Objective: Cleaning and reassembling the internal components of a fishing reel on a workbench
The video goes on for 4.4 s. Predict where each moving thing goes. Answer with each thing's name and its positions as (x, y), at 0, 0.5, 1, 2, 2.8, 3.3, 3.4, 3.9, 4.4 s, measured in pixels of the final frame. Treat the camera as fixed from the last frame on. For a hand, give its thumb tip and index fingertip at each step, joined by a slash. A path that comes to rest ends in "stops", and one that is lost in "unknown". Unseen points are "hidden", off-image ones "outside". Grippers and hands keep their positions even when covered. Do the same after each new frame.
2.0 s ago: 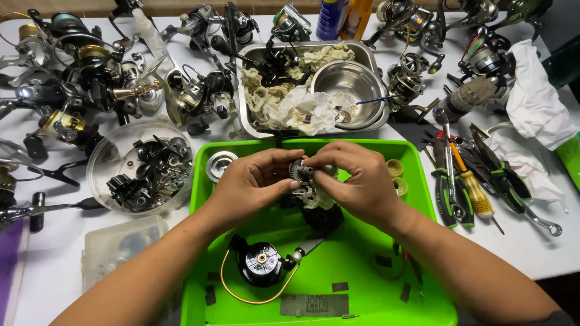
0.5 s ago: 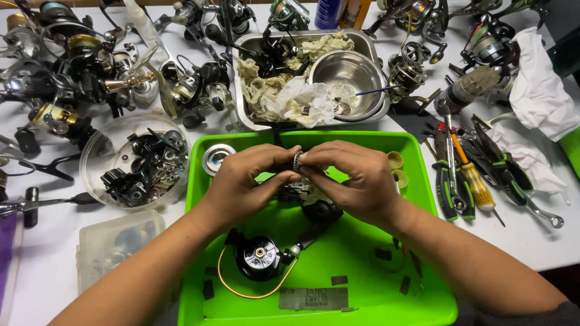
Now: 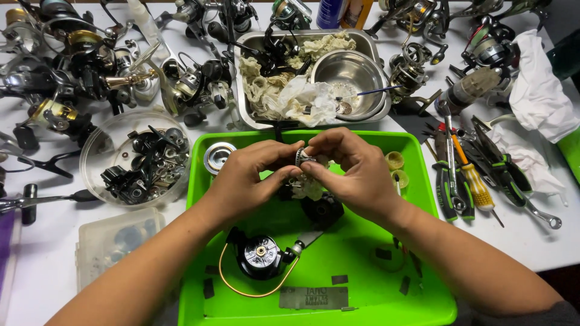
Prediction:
stained crumpled tissue: (308, 185) (306, 188) (305, 191) (308, 185) (303, 192) (294, 186) (300, 189) (307, 193) (298, 190)
left hand: (297, 168)/(302, 144) (298, 173)/(304, 145) (294, 169)/(309, 162) (299, 176)/(306, 149) (293, 168)/(305, 154) (295, 170)/(301, 145) (294, 168)/(303, 152) (296, 169)/(307, 154) (299, 171)/(303, 149)
right hand: (305, 166)/(310, 144) (306, 162)/(306, 152) (302, 175)/(300, 170) (315, 158)/(314, 153) (299, 170)/(297, 166) (302, 164)/(298, 155) (300, 168)/(295, 163) (302, 165)/(298, 163) (304, 164)/(301, 157)

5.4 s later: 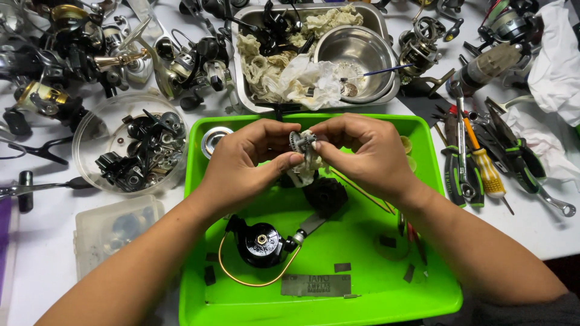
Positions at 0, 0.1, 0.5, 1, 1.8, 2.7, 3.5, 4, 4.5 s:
small metal drive gear: (299, 142) (298, 140) (289, 135) (298, 144) (300, 148) (303, 154) (310, 172) (309, 175) (309, 178)
stained crumpled tissue: (306, 165) (311, 155) (349, 188) (353, 257) stops
small dark folded sandpaper strip: hidden hidden (403, 220) (403, 220) (403, 220) hidden hidden (326, 170) (318, 174)
left hand: (297, 160)/(299, 127) (295, 159)/(295, 126) (290, 153)/(282, 124) (300, 164)/(301, 136) (298, 165)/(299, 139) (306, 170)/(306, 144) (313, 189)/(313, 162) (314, 192)/(311, 164) (314, 193)/(311, 170)
right hand: (315, 145)/(313, 130) (323, 141)/(321, 127) (359, 178)/(348, 167) (376, 205)/(378, 200) (413, 212)/(413, 201) (404, 233)/(401, 222) (402, 229)/(395, 210) (333, 167)/(335, 153) (320, 175)/(327, 166)

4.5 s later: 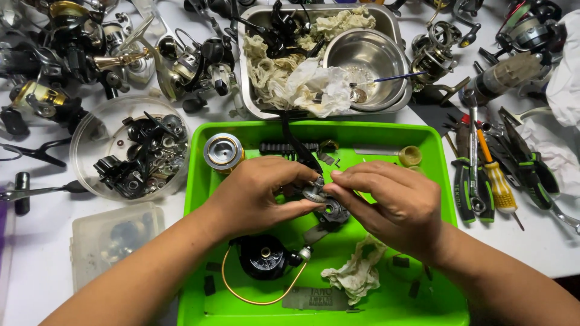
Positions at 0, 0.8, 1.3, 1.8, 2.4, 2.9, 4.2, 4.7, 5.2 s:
small metal drive gear: (315, 193) (317, 198) (317, 194) (316, 191) (358, 192) (353, 191) stops
small dark folded sandpaper strip: (324, 189) (325, 188) (328, 192) (379, 209) (387, 232) stops
white tissue: (317, 88) (317, 88) (317, 88) (317, 88) (317, 88) (327, 38) (284, 15) (271, 29) (283, 14)
left hand: (319, 206)/(317, 182) (321, 209)/(320, 188) (322, 207)/(319, 184) (314, 201)/(319, 178) (355, 208)/(355, 184) (336, 80)/(356, 41) outside outside outside
right hand: (327, 189)/(334, 181) (325, 193)/(337, 188) (333, 196)/(342, 187) (374, 204)/(378, 198) (382, 126)/(376, 109) (350, 22)/(343, 33) (300, 42)/(293, 29) (287, 47)/(276, 38) (295, 6)/outside

